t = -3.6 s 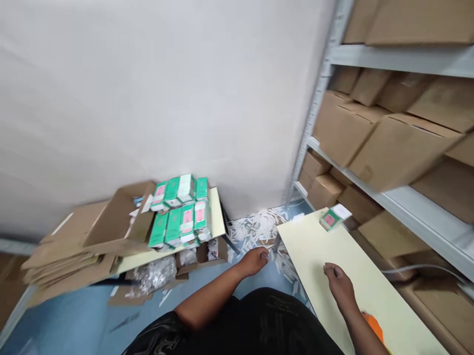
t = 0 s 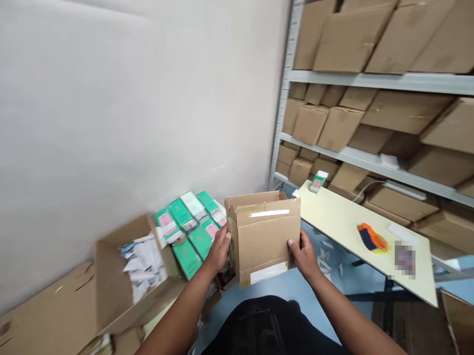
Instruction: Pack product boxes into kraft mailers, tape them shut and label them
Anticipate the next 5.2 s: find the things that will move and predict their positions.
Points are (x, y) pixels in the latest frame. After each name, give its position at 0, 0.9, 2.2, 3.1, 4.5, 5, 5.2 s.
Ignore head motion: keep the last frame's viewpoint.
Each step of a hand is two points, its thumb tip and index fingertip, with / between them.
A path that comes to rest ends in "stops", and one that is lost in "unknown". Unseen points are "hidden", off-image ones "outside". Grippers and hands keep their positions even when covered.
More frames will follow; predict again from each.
orange and blue tape dispenser: (372, 239) (372, 239) (372, 239) (368, 235) (343, 216) (342, 216) (339, 215)
kraft mailer box: (264, 240) (350, 167) (362, 167) (361, 171) (358, 169) (358, 169) (355, 174)
right hand: (289, 240)/(291, 227) (359, 197)/(357, 204) (358, 205)/(361, 207) (365, 215)/(367, 214) (356, 197)/(355, 206) (355, 197)/(355, 206) (352, 195)/(354, 204)

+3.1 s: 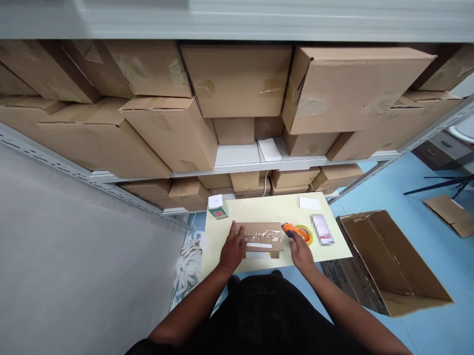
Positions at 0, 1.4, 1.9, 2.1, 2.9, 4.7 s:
orange and blue tape dispenser: (298, 234) (271, 235) (270, 236) (267, 238) (267, 238) hidden
kraft mailer box: (259, 240) (261, 254) (262, 255) (262, 255) (264, 252) (269, 245)
left hand: (245, 240)/(244, 227) (254, 225)/(257, 231) (257, 231)/(254, 236) (248, 230)/(248, 236) (250, 247)/(247, 226) (257, 251)/(254, 228)
right hand: (290, 241)/(290, 230) (272, 233)/(277, 241) (272, 234)/(277, 242) (267, 234)/(275, 241) (263, 234)/(272, 241) unknown

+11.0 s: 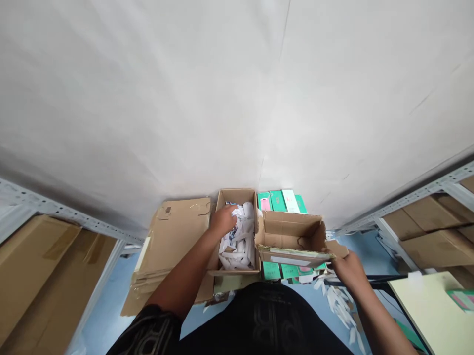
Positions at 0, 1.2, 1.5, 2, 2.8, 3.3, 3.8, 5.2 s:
kraft mailer box: (293, 242) (458, 331) outside outside outside outside outside outside
small crumpled white paper wad: (238, 212) (417, 319) outside outside outside outside hidden hidden
left hand: (233, 216)/(238, 208) (417, 292)/(404, 278) outside/(473, 321) outside outside outside outside outside/(464, 312)
right hand: (327, 252)/(325, 253) outside outside outside outside outside outside outside

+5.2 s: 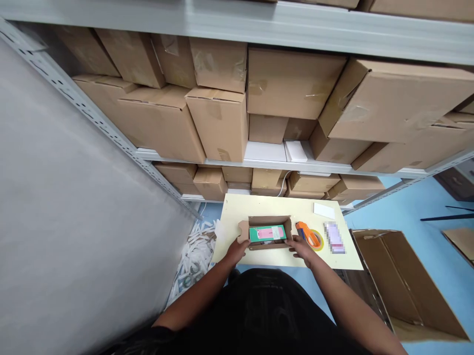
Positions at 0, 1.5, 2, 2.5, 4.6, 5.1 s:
kraft mailer box: (267, 233) hidden outside outside (275, 234) (270, 224)
green and pink product box: (267, 234) hidden outside outside (276, 236) (276, 228)
crumpled white filler paper: hidden hidden hidden outside (266, 238) (269, 227)

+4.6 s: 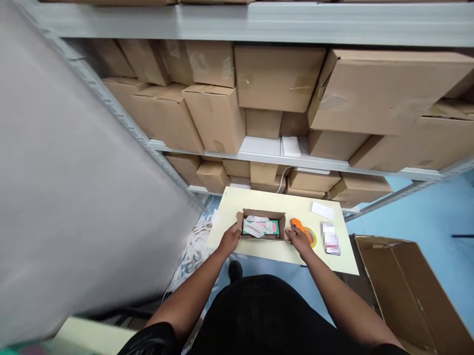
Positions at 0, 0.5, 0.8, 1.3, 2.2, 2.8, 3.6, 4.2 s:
orange and blue tape dispenser: (303, 232) (303, 232) (303, 232) (303, 232) (302, 227) (265, 219) stops
kraft mailer box: (262, 225) (257, 214) (260, 215) (263, 217) (263, 216) (257, 222) (257, 222) (261, 224)
crumpled white filler paper: (255, 228) (258, 217) (258, 217) hidden hidden hidden hidden hidden
left hand: (239, 227)/(238, 222) (245, 226)/(251, 219) (245, 220)/(249, 219) (247, 216)/(249, 213) (251, 221)/(257, 222) (249, 206)/(253, 213) (246, 213)/(246, 214) (242, 222)/(243, 222)
right hand: (287, 229)/(287, 229) (275, 228)/(276, 222) (275, 230)/(276, 223) (275, 224)/(283, 218) (302, 231)/(302, 236) (265, 216)/(273, 223) (262, 216)/(271, 221) (257, 216)/(268, 220)

